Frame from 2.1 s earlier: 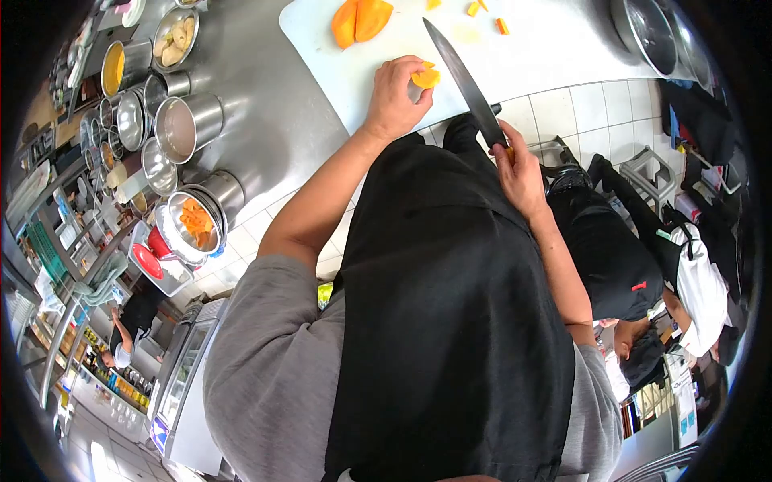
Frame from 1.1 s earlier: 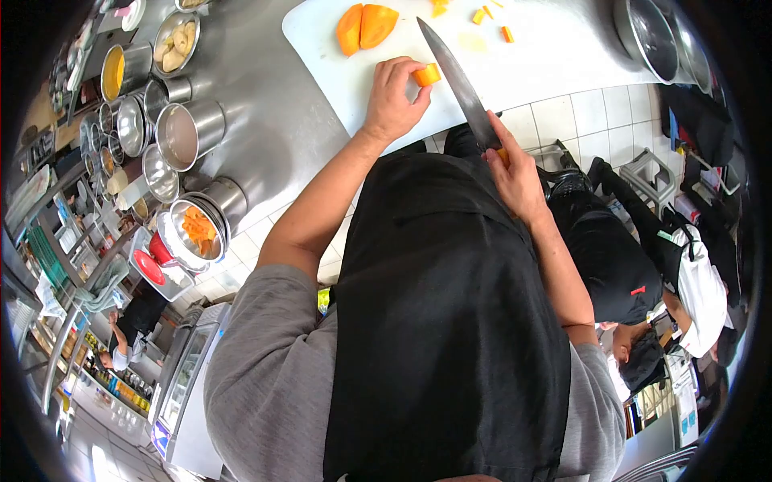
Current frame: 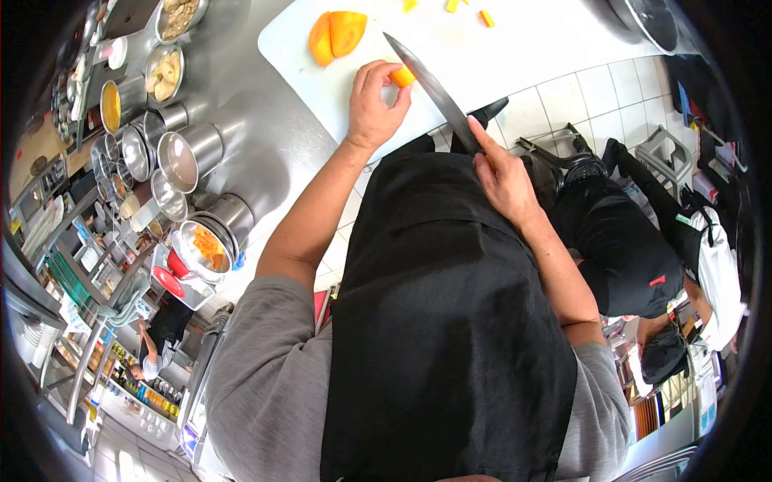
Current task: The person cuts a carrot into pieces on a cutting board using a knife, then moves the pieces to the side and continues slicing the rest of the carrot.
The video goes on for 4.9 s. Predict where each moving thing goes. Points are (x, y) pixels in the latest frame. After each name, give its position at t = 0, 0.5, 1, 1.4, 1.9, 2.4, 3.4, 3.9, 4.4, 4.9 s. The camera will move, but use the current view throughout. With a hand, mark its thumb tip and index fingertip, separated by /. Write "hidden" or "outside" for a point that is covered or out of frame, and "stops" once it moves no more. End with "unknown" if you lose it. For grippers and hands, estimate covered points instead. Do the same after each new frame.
chef's knife with yellow handle: (449, 108) (447, 109) (448, 110) (446, 108) (441, 107) (440, 109) (454, 106) (446, 104) (443, 103) (432, 96)
right hand: (480, 158)/(473, 115) (480, 159)/(472, 116) (482, 160)/(473, 117) (480, 158)/(469, 118) (472, 158)/(461, 115) (469, 156)/(458, 111) (487, 158)/(477, 115) (466, 135)/(458, 101) (465, 136)/(454, 100) (452, 126)/(443, 90)

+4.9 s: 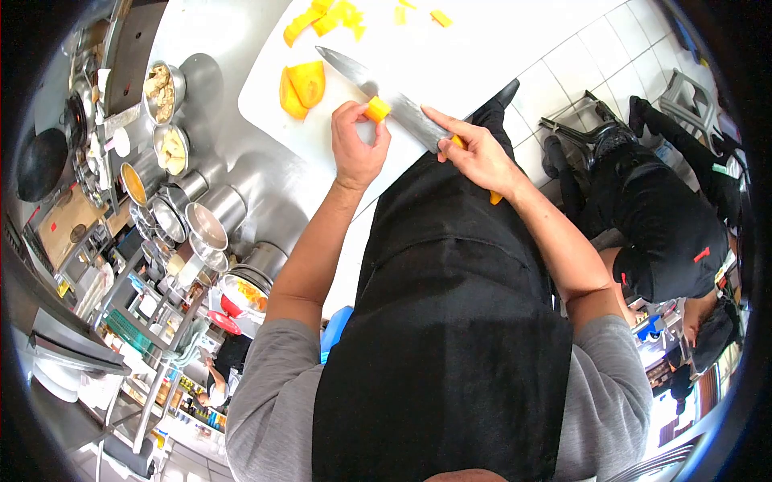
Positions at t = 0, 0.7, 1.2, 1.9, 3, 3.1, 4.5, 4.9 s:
chef's knife with yellow handle: (413, 119) (431, 97) (460, 89) (466, 127) (444, 126) (440, 126) (426, 127) (421, 123)
small notched carrot chunk: (376, 108) (376, 105) (376, 104) (398, 126) (386, 108) (389, 106) (384, 109) (384, 110)
left hand: (380, 125)/(365, 105) (379, 128)/(361, 105) (380, 119)/(362, 83) (407, 138)/(393, 100) (391, 119)/(372, 106) stops
right hand: (442, 145)/(421, 110) (459, 137)/(444, 94) (485, 139)/(480, 85) (493, 176)/(487, 128) (472, 160)/(464, 119) (468, 159)/(459, 119) (449, 156)/(436, 119) (444, 150)/(431, 116)

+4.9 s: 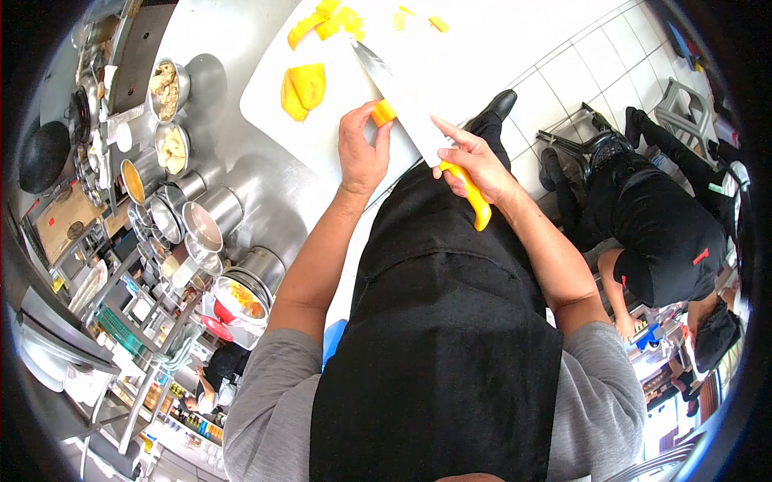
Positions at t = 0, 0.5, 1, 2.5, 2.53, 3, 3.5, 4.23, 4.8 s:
chef's knife with yellow handle: (419, 127) (413, 122) (406, 114) (390, 96) (390, 96) (384, 91) (381, 88) (400, 54) (418, 129)
small notched carrot chunk: (382, 113) (383, 114) (383, 114) (384, 114) (384, 114) (383, 114) (383, 113) (364, 96) (381, 118)
left hand: (389, 126)/(371, 107) (387, 127)/(368, 107) (386, 127)/(367, 104) (388, 127)/(370, 103) (387, 127)/(369, 104) (388, 127)/(368, 103) (386, 126)/(368, 101) (374, 113)/(352, 85) (390, 131)/(370, 113)
right hand: (441, 153)/(429, 120) (434, 146)/(423, 111) (424, 134)/(416, 100) (410, 120)/(401, 81) (410, 121)/(402, 83) (404, 119)/(396, 81) (401, 111)/(393, 72) (423, 87)/(413, 41) (474, 181)/(456, 144)

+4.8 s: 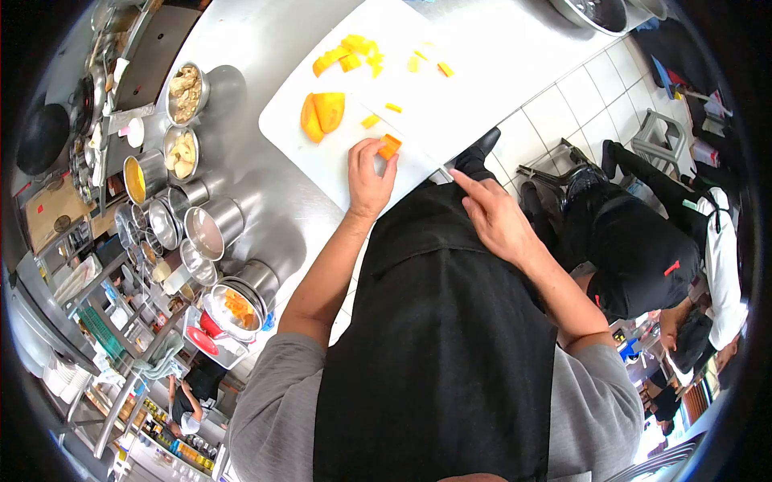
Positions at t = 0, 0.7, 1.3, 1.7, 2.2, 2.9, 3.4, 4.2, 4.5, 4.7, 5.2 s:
chef's knife with yellow handle: (425, 158) (451, 187) (447, 185) (439, 179) (427, 168) (447, 182) (444, 180) (457, 161) (458, 162) (458, 163) (454, 181)
right hand: (468, 203)/(455, 172) (486, 233)/(472, 206) (484, 230)/(469, 202) (476, 222)/(462, 194) (464, 210)/(452, 182) (481, 227)/(468, 197) (480, 222)/(466, 192) (490, 205)/(483, 176) (491, 207)/(484, 178) (489, 207)/(482, 178) (486, 216)/(477, 188)

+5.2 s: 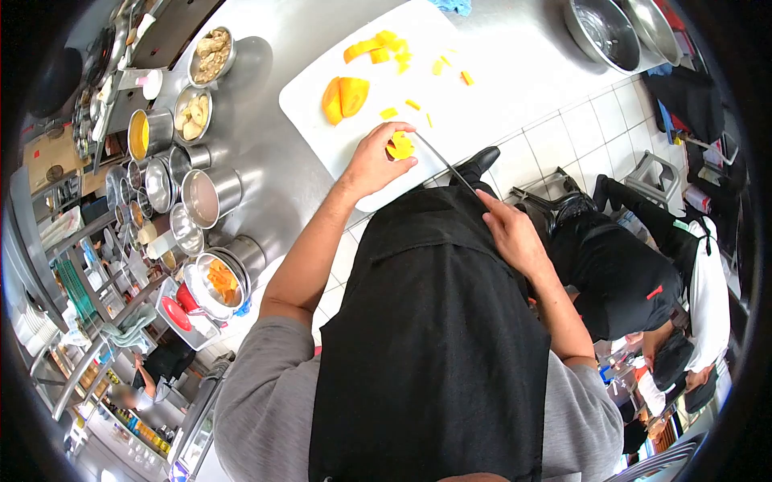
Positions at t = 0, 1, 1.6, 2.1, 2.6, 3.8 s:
chef's knife with yellow handle: (461, 180) (466, 178) (469, 180) (473, 176) (476, 188) (473, 195)
left hand: (413, 160)/(411, 131) (398, 164)/(389, 124) (398, 155)/(391, 131) (403, 161)/(385, 126) (399, 152)/(385, 127) (407, 149)/(390, 133)
right hand: (487, 216)/(481, 189) (492, 219)/(488, 197) (489, 216)/(487, 195) (498, 204)/(491, 183) (507, 219)/(496, 194) (506, 231)/(493, 204)

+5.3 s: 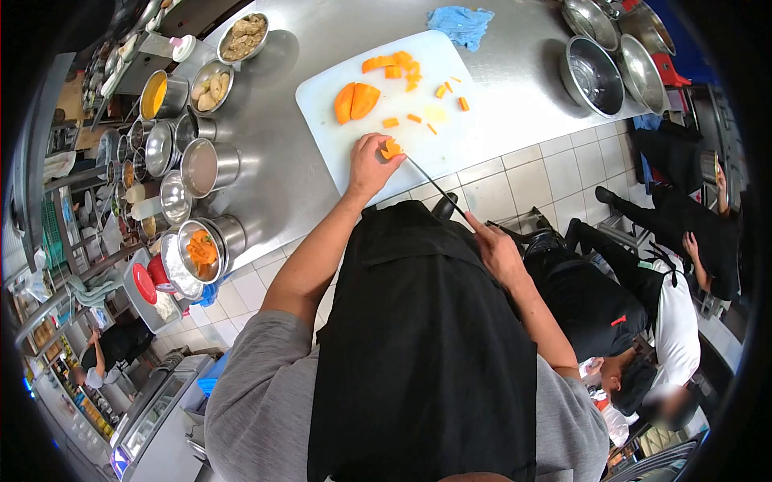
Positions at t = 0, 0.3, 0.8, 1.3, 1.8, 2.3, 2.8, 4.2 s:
chef's knife with yellow handle: (451, 202) (451, 201) (453, 201) (450, 201) (441, 195) (449, 182) (444, 197) (457, 174)
right hand: (478, 237)/(468, 211) (478, 233)/(467, 208) (477, 237)/(472, 211) (469, 236)/(466, 212) (459, 232)/(458, 208) (477, 215)/(471, 191) (470, 228)/(463, 204) (478, 206)/(475, 183)

